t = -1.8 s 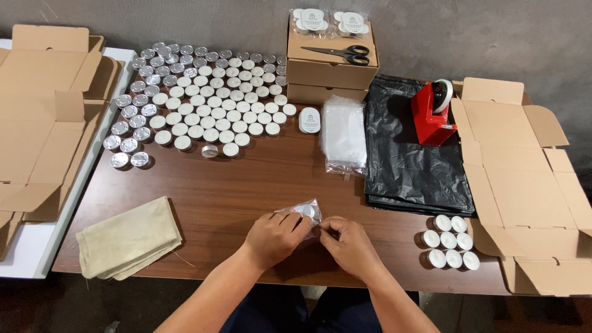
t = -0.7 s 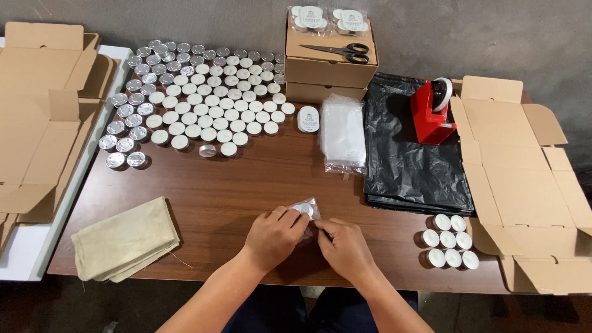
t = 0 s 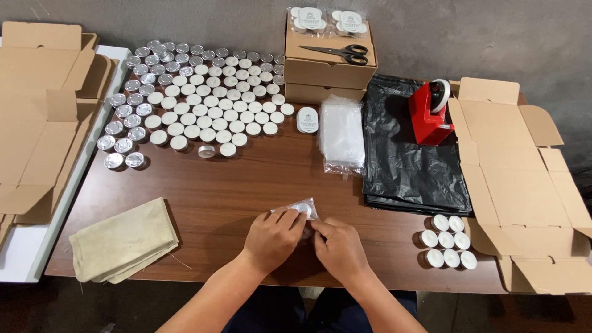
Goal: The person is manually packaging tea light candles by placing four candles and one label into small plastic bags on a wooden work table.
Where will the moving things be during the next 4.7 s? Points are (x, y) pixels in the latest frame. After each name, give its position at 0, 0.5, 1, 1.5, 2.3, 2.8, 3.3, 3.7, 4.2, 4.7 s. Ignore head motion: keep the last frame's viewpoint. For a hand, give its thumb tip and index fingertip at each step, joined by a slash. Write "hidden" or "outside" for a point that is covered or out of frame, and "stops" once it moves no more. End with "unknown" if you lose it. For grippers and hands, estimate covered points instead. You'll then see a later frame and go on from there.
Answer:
clear bag of tea lights with label: (302, 216) (302, 218) (301, 216) (301, 215) (301, 215) (301, 215) (301, 215) (304, 225) (297, 228) (306, 268)
left hand: (297, 215)/(301, 214) (291, 216)/(299, 215) (298, 221)/(305, 215) (300, 221)/(302, 219) (298, 233)/(307, 221) (296, 238)/(299, 232) (295, 236)/(298, 232) (294, 232)/(299, 226) (294, 272)/(280, 196) (273, 311)/(263, 220)
right hand: (318, 230)/(307, 222) (315, 237)/(306, 232) (313, 235)/(318, 246) (310, 234)/(316, 243) (312, 233)/(306, 223) (312, 234)/(308, 228) (309, 236)/(302, 213) (332, 224)/(336, 236) (300, 262)/(292, 223) (309, 285)/(297, 276)

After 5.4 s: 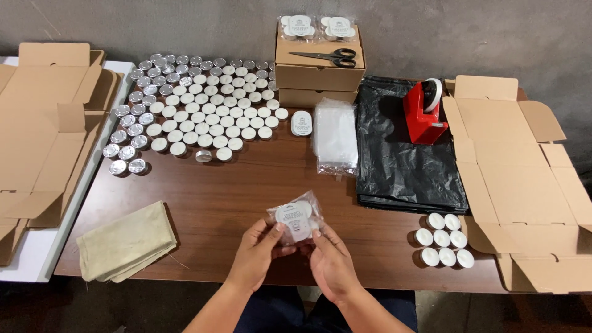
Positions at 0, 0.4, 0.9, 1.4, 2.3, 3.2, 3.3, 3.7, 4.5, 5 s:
clear bag of tea lights with label: (295, 220) (294, 227) (291, 228) (289, 230) (300, 216) (295, 219) (290, 215) (213, 187) (200, 182) (197, 183)
left hand: (282, 225)/(289, 220) (280, 233)/(286, 224) (283, 243)/(280, 224) (278, 245)/(284, 227) (293, 226)/(296, 218) (285, 223)/(288, 205) (279, 220)/(282, 202) (202, 186)/(201, 162) (208, 189)/(202, 173) (280, 238)/(275, 215)
right hand: (315, 231)/(307, 218) (311, 231)/(300, 219) (308, 232)/(298, 220) (303, 237)/(300, 214) (297, 241)/(302, 214) (308, 224)/(299, 211) (308, 226)/(310, 204) (301, 237)/(303, 210) (299, 239)/(299, 218) (306, 235)/(301, 228)

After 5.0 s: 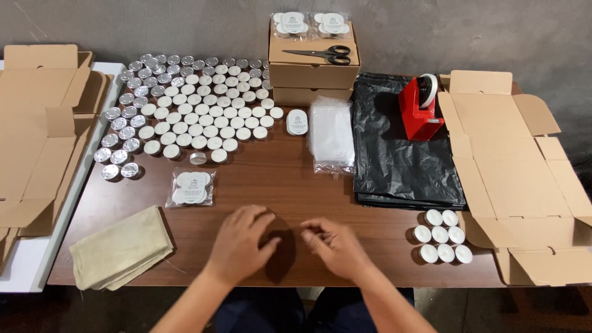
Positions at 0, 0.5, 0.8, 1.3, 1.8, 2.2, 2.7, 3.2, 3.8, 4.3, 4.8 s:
clear plastic bag: hidden (329, 134) (330, 132) (331, 135) (307, 268) (306, 226) (297, 220) (290, 225) (299, 211) (297, 210) (306, 222)
left hand: (277, 240)/(272, 217) (282, 239)/(275, 219) (283, 239)/(275, 218) (284, 240)/(274, 218) (293, 264)/(283, 194) (274, 226)/(279, 212) (266, 203)/(261, 193) (301, 263)/(299, 224) (303, 247)/(300, 234) (298, 243)/(299, 236) (317, 273)/(307, 242)
right hand: (304, 237)/(299, 229) (337, 164)/(336, 157) (336, 158)/(336, 159) (338, 168)/(338, 170) (334, 246)/(327, 245) (334, 223)/(327, 212) (326, 228)/(326, 217) (323, 246)/(316, 224) (313, 251)/(316, 228) (312, 252)/(313, 226) (320, 248)/(317, 240)

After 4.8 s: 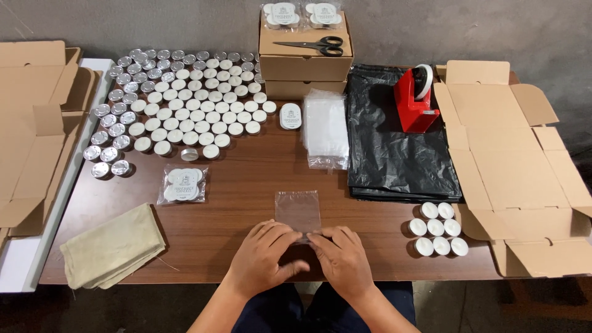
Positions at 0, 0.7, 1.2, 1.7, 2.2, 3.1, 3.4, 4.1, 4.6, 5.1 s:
clear plastic bag: (298, 216) (291, 219) (291, 220) (292, 220) (292, 219) (290, 213) (290, 211) (288, 210) (300, 206) (297, 204)
white tea light candle: (418, 227) (418, 227) (418, 227) (418, 227) (377, 228) (307, 245) (305, 243) (301, 215) (310, 211) (304, 193)
left hand: (309, 268)/(299, 237) (290, 243)/(294, 245) (311, 265)/(294, 246) (293, 245)/(292, 247) (293, 244)/(293, 244) (291, 245)/(290, 249) (290, 246)/(294, 248) (281, 245)/(288, 252) (277, 236)/(283, 234) (285, 238)/(292, 242)
right hand: (313, 243)/(310, 234) (306, 252)/(312, 235) (317, 244)/(315, 243) (375, 231)/(375, 223) (369, 237)/(380, 224) (305, 251)/(308, 245) (306, 253)/(305, 241) (313, 220)/(316, 230) (294, 258)/(300, 251) (282, 258)/(306, 202)

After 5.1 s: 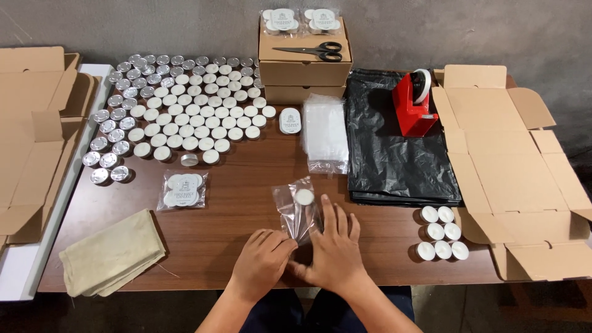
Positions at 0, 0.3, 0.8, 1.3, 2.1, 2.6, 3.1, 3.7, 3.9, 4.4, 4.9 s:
clear plastic bag: (298, 209) (297, 208) (299, 209) (299, 210) (285, 211) (285, 209) (284, 207) (182, 243) (181, 247) (258, 212) (282, 207)
white tea light candle: (304, 197) (307, 197) (277, 194) stops
white tea light candle: (426, 251) (426, 251) (429, 245) (325, 263) (297, 235) (284, 221) (276, 209) (267, 208) stops
white tea light candle: (443, 250) (443, 250) (443, 250) (443, 250) (443, 250) (443, 250) (443, 250) (342, 204) (328, 217) (282, 249) (297, 242)
left hand: (287, 244)/(293, 247) (288, 243)/(289, 246) (290, 240)/(286, 242) (292, 241)/(289, 244) (285, 241)/(291, 243) (278, 241)/(290, 242) (283, 242)/(288, 242) (192, 275)/(195, 276) (190, 276)/(195, 281) (261, 247)/(261, 247) (283, 241)/(284, 247)
right hand: (284, 263)/(307, 206) (293, 273)/(293, 225) (417, 261)/(426, 243) (318, 271)/(324, 267) (308, 244)/(304, 243) (302, 261)/(300, 250) (303, 279)/(293, 241) (341, 221)/(342, 204) (327, 224)/(329, 217) (283, 256)/(279, 253) (300, 251)/(299, 248)

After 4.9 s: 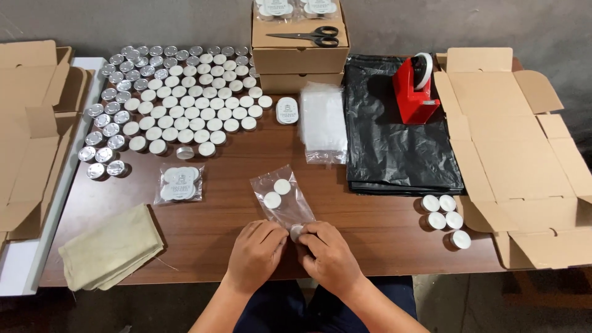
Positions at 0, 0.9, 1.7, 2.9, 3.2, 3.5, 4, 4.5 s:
clear plastic bag: (282, 198) (276, 200) (276, 199) (270, 195) (279, 197) (273, 198) stops
white tea light candle: (298, 233) (296, 238) (286, 200) stops
white tea light candle: (461, 240) (461, 240) (461, 240) (428, 233) (313, 248) (292, 229) (281, 220) (267, 212)
left hand: (284, 232)/(285, 238) (278, 232)/(285, 239) (278, 232)/(287, 238) (273, 230)/(275, 232) (285, 229)/(286, 229) (277, 228)/(283, 228) (276, 229)/(284, 226) (278, 229)/(283, 232)
right hand: (301, 242)/(300, 239) (301, 249)/(297, 245) (302, 243)/(291, 219) (417, 241)/(423, 234) (311, 260)/(311, 248) (295, 238)/(293, 224) (294, 237)/(294, 229) (288, 242)/(282, 224)

